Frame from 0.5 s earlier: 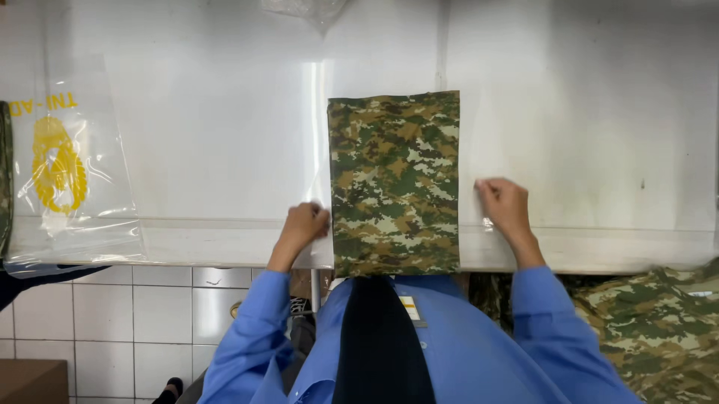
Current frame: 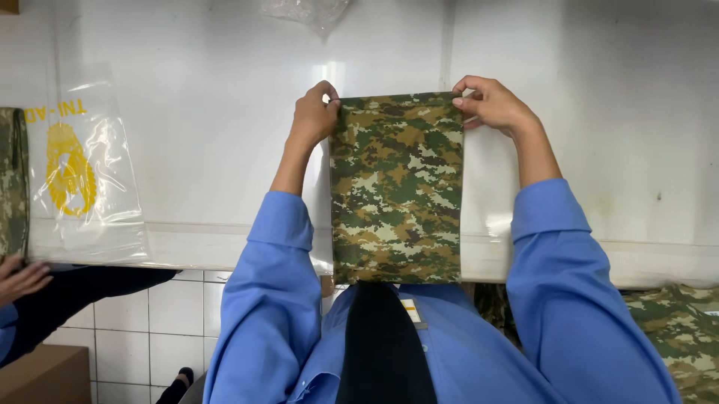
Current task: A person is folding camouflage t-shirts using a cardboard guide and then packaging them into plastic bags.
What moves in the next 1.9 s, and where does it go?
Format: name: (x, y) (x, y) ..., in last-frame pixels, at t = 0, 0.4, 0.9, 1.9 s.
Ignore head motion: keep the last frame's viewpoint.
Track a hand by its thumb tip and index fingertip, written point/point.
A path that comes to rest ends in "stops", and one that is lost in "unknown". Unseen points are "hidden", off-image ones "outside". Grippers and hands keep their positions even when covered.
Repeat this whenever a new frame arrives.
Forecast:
folded camouflage t-shirt: (398, 189) (395, 187) (397, 188) (405, 165)
left hand: (340, 110)/(340, 108) (353, 110)/(336, 100) (344, 132)/(327, 130) (342, 250)/(343, 256)
right hand: (456, 108)/(453, 102) (448, 111)/(459, 109) (453, 137)/(465, 135) (459, 263)/(469, 266)

